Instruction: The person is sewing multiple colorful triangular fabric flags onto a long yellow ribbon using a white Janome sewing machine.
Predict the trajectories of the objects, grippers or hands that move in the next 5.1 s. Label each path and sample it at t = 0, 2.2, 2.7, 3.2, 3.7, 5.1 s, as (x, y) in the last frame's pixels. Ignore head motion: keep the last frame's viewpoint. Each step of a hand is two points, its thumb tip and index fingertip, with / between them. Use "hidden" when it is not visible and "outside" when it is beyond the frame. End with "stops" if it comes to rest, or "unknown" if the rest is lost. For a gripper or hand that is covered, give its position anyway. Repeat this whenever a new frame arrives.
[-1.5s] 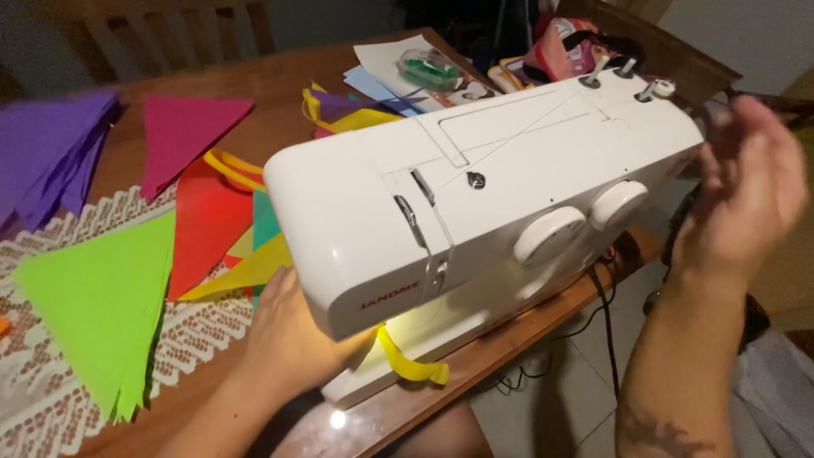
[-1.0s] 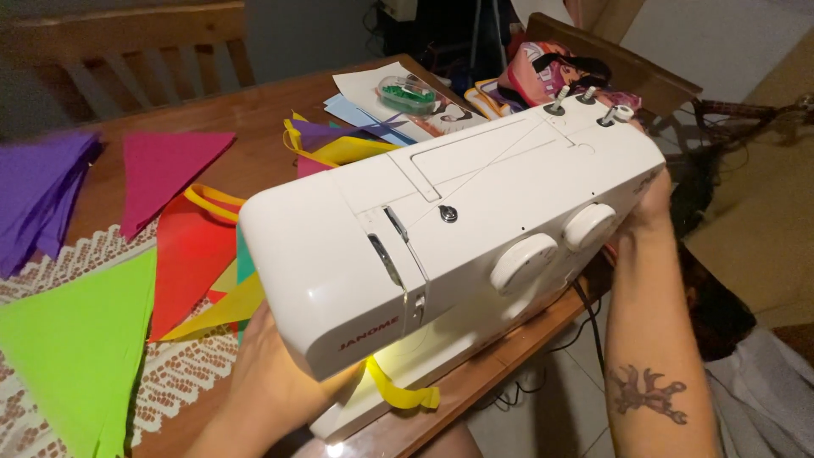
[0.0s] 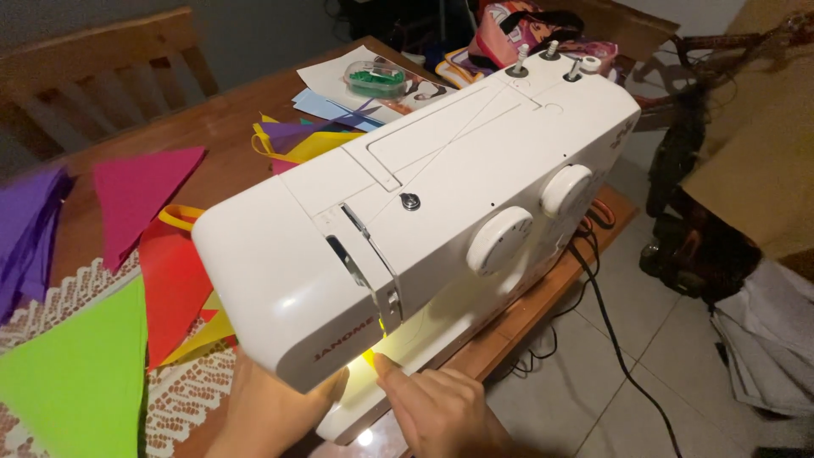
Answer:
purple triangular fabric flag: (19, 235) outside outside (46, 306) outside (374, 425)
bunting of colorful flags sewn on yellow ribbon: (184, 286) (257, 261) (257, 261) (222, 273) (209, 279) (196, 280)
left hand: (338, 369)/(323, 329) (12, 255)/outside outside unknown

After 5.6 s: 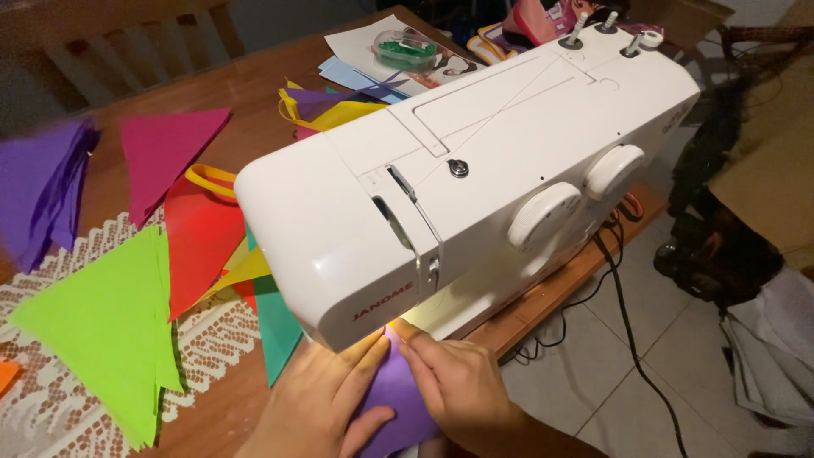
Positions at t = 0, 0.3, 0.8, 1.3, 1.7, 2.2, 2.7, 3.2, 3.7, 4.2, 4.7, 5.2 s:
purple triangular fabric flag: (397, 401) (395, 404) (395, 397) (388, 390) (402, 403) (401, 406) (399, 399) (386, 392) (395, 383) (397, 395) (390, 390) (386, 374)
bunting of colorful flags sewn on yellow ribbon: (219, 244) (218, 245) (211, 249) (205, 246) (207, 247) (207, 245) (201, 245) (206, 245) (209, 241) (201, 242) (198, 244) (205, 241)
left hand: (395, 407)/(386, 341) (401, 407)/(384, 336) (405, 411)/(384, 335) (398, 406)/(377, 329) (368, 389)/(385, 349) (380, 391)/(395, 346) (380, 363)/(393, 333) (406, 418)/(377, 330) (381, 388)/(384, 338) (387, 370)/(395, 336) (379, 358)/(390, 323) (409, 409)/(382, 329)
right hand: (408, 353)/(398, 323) (408, 358)/(395, 327) (410, 358)/(395, 328) (401, 359)/(396, 338) (420, 357)/(413, 319) (411, 409)/(403, 330) (420, 367)/(403, 335) (404, 369)/(391, 328) (420, 354)/(400, 323) (404, 391)/(401, 328) (411, 393)/(397, 328) (404, 344)/(399, 328)

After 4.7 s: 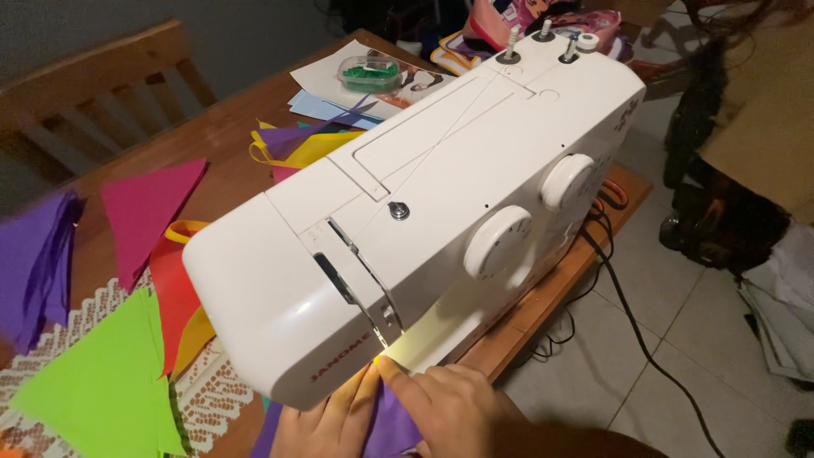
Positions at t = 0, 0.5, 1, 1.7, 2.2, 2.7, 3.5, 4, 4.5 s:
purple triangular fabric flag: (385, 426) (379, 410) (267, 426) (261, 434) (258, 434) (255, 424) (273, 417) (285, 412) (285, 412)
bunting of colorful flags sewn on yellow ribbon: (181, 303) (179, 300) (175, 302) (179, 301) (180, 300) (181, 306) (200, 315) stops
left hand: (369, 396)/(376, 358) (407, 443)/(370, 364) (405, 447)/(382, 373) (409, 447)/(391, 383) (405, 448)/(390, 373) (401, 449)/(384, 375) outside outside outside
right hand: (410, 424)/(386, 360) (394, 376)/(387, 360) (391, 380)/(387, 372) (423, 388)/(389, 374) (420, 391)/(390, 370) (413, 399)/(390, 361) unknown

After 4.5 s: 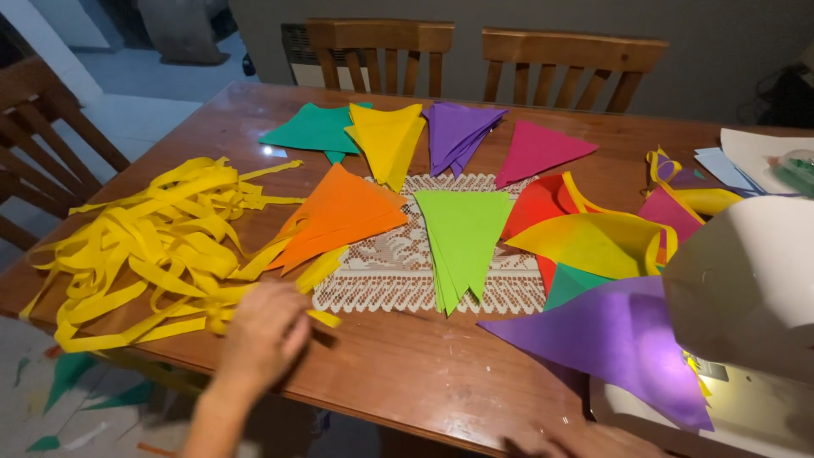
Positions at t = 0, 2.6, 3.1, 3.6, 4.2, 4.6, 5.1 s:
yellow ribbon strip: (312, 316) outside outside outside outside outside outside
right hand: (527, 437)/(513, 407) outside outside outside/(640, 457) outside outside outside

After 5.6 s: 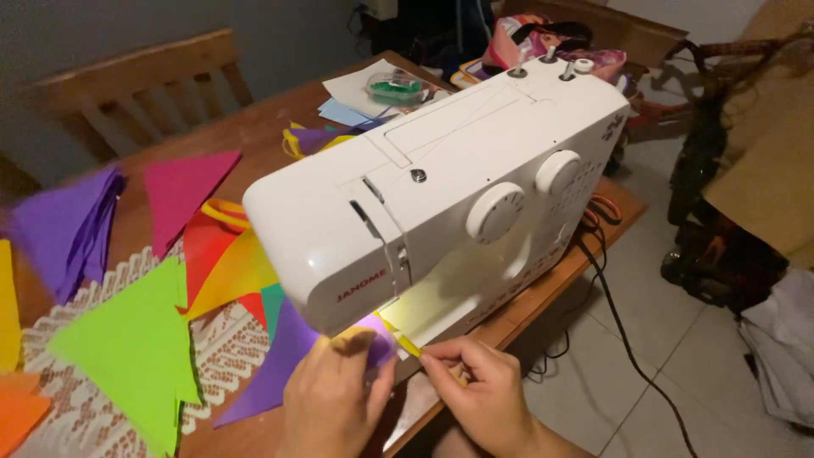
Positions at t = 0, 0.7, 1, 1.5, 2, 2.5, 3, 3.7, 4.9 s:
purple triangular fabric flag: (286, 363) (276, 353) (278, 350) (273, 354) (274, 358) (273, 366) (277, 353) (265, 354) (262, 354)
bunting of colorful flags sewn on yellow ribbon: (232, 261) (224, 257) (223, 255) (224, 254) (222, 255) (217, 256) stops
yellow ribbon strip: (404, 341) (405, 351) (406, 350) (408, 350) (410, 353) (390, 335) (492, 358) (488, 363) (392, 340)
left hand: (389, 352)/(369, 339) (368, 352)/(366, 353) (363, 350)/(377, 337) (374, 358)/(381, 335) (393, 375)/(386, 334) (387, 377)/(378, 344) (390, 373)/(387, 330) (396, 369)/(381, 327) (377, 373)/(385, 336)
right hand: (425, 358)/(427, 358) (401, 347)/(397, 346) (398, 350)/(397, 345) (391, 341)/(394, 340) (397, 338)/(394, 342) (401, 358)/(393, 357) (404, 370)/(391, 348) (388, 373)/(401, 377) (410, 388)/(390, 340)

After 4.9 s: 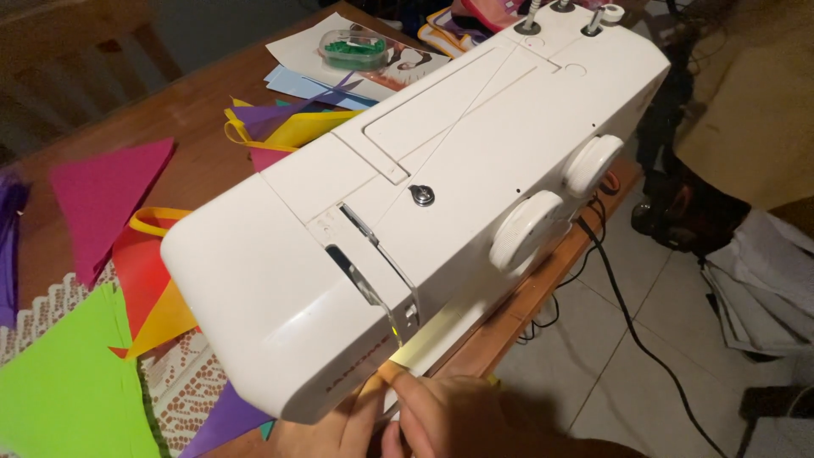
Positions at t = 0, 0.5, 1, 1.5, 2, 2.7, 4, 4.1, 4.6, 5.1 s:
purple triangular fabric flag: (229, 420) (235, 426) (229, 417) (220, 399) (218, 402) (215, 389) (213, 409) stops
bunting of colorful flags sewn on yellow ribbon: (150, 286) (154, 290) (151, 288) (157, 286) (157, 287) (159, 284) (160, 300) (159, 299) (160, 304) (159, 310)
yellow ribbon strip: (388, 366) (503, 381) (501, 380) (387, 370) (406, 389) (431, 387) (387, 371) (388, 370) (391, 369) (391, 360)
left hand: (376, 413)/(380, 364) (386, 377)/(387, 363) (372, 398)/(373, 357) (382, 411)/(371, 355) (406, 435)/(374, 356) (404, 425)/(361, 332) (378, 451)/(374, 344) (378, 450)/(377, 351) (394, 447)/(378, 346) (399, 454)/(386, 350)
right hand: (415, 419)/(386, 365) (414, 416)/(386, 364) (403, 418)/(400, 401) (409, 397)/(406, 393) (427, 379)/(415, 369) (529, 276)/(572, 237) (397, 396)/(399, 374) (402, 392)/(395, 373) (414, 403)/(404, 378) (425, 394)/(399, 363)

